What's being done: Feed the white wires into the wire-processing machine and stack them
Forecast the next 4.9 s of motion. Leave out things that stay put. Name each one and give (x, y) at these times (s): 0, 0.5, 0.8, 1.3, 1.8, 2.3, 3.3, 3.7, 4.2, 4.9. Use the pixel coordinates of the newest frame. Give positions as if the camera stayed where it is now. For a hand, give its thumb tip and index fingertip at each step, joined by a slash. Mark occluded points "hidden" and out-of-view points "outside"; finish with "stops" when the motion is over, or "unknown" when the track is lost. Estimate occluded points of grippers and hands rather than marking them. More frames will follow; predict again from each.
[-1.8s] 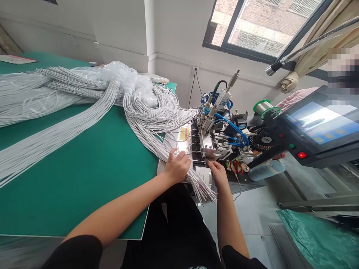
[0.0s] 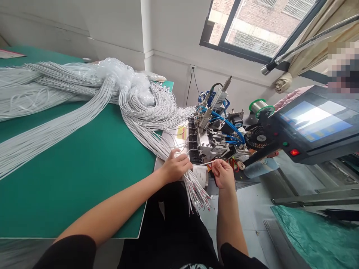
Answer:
single white wire: (201, 164) (199, 160) (196, 158) (196, 159) hidden hidden hidden hidden hidden hidden
single white wire: hidden hidden hidden hidden hidden hidden (204, 166) (201, 164) (198, 160) (196, 158)
left hand: (191, 165)/(187, 167) (188, 163)/(196, 162) (187, 160)/(190, 160) (185, 159)/(188, 161) (180, 162)/(186, 160) (188, 162)/(193, 164) (191, 169)/(193, 167) (189, 162)/(186, 166) (184, 159)/(191, 158) (183, 161)/(189, 159)
right hand: (216, 160)/(214, 164) (207, 159)/(206, 164) (205, 159)/(207, 165) (205, 159)/(207, 164) (211, 164)/(210, 170) (215, 175)/(213, 178) (222, 166)/(219, 164) (217, 164)/(212, 163) (207, 161)/(206, 161) (205, 159)/(207, 164)

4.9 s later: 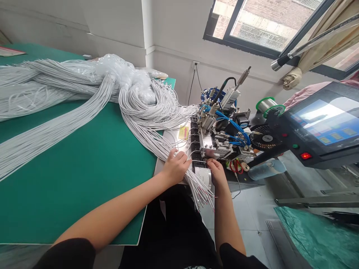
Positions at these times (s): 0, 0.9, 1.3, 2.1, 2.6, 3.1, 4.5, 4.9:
single white wire: hidden hidden (205, 169) (201, 164) (199, 161) (198, 161) hidden hidden
left hand: (185, 163)/(191, 161) (189, 165)/(194, 164) (192, 170)/(201, 166) (191, 164)/(195, 163) (186, 163)/(193, 160) (185, 163)/(190, 161) (186, 163)/(193, 163) (185, 162)/(196, 159)
right hand: (207, 161)/(209, 166) (216, 173)/(214, 174) (221, 170)/(217, 165) (211, 165)/(210, 165) (208, 162)/(209, 167) (209, 163)/(209, 168) (196, 191)/(198, 189) (208, 167)/(208, 169)

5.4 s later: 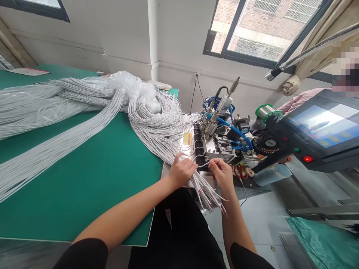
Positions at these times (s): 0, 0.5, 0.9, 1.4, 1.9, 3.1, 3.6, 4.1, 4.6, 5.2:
single white wire: hidden hidden hidden hidden (205, 175) (206, 169) (204, 164) (203, 166) hidden hidden
left hand: (193, 165)/(195, 167) (192, 166)/(199, 166) (189, 168)/(199, 165) (189, 168)/(197, 165) (196, 167)/(200, 165) (193, 167)/(198, 168) (191, 167)/(198, 165) (190, 168)/(197, 166) (189, 168)/(196, 164) (194, 166)/(202, 160)
right hand: (212, 162)/(210, 165) (212, 165)/(213, 171) (212, 166)/(214, 171) (214, 167)/(214, 172) (215, 181)/(213, 182) (217, 168)/(214, 167) (212, 166)/(213, 171) (211, 166)/(213, 171) (218, 170)/(217, 176) (210, 182)/(208, 179)

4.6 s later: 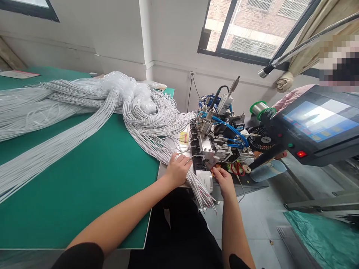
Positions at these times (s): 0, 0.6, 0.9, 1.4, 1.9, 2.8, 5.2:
single white wire: hidden (201, 175) (204, 166) (202, 167) (200, 165) hidden hidden
left hand: (186, 167)/(192, 163) (190, 165)/(198, 159) (189, 166)/(197, 163) (189, 168)/(196, 166) stops
right hand: (214, 168)/(214, 175) (206, 181)/(204, 178) (215, 165)/(214, 164) (215, 164)/(210, 164) (208, 165)/(210, 170) (225, 175)/(224, 184) unknown

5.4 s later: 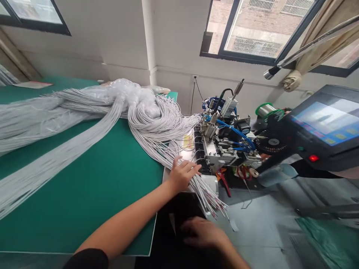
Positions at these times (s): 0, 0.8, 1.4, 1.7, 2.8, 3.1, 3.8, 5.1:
right hand: (187, 240)/(183, 236) (218, 173)/(216, 172) (217, 167)/(212, 166) (214, 170)/(214, 172) (221, 184)/(221, 189) (209, 195)/(208, 194) (217, 169)/(217, 174) (213, 168)/(212, 171)

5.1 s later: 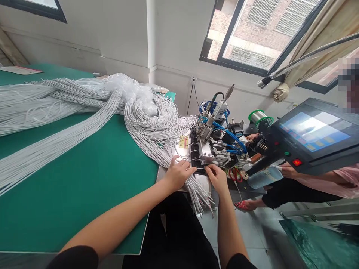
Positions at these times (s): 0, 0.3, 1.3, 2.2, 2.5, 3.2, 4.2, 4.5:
left hand: (186, 168)/(194, 169) (185, 170)/(194, 169) (189, 169)/(193, 168) (192, 175)/(194, 174) (191, 173)/(191, 175) (183, 173)/(192, 168) (186, 170)/(192, 168) (188, 171)/(195, 167)
right hand: (207, 168)/(206, 171) (207, 168)/(207, 173) (213, 176)/(213, 178) (216, 172)/(215, 169) (217, 170)/(213, 168) (207, 168)/(207, 172) (218, 179)/(215, 185) (211, 192)/(205, 184)

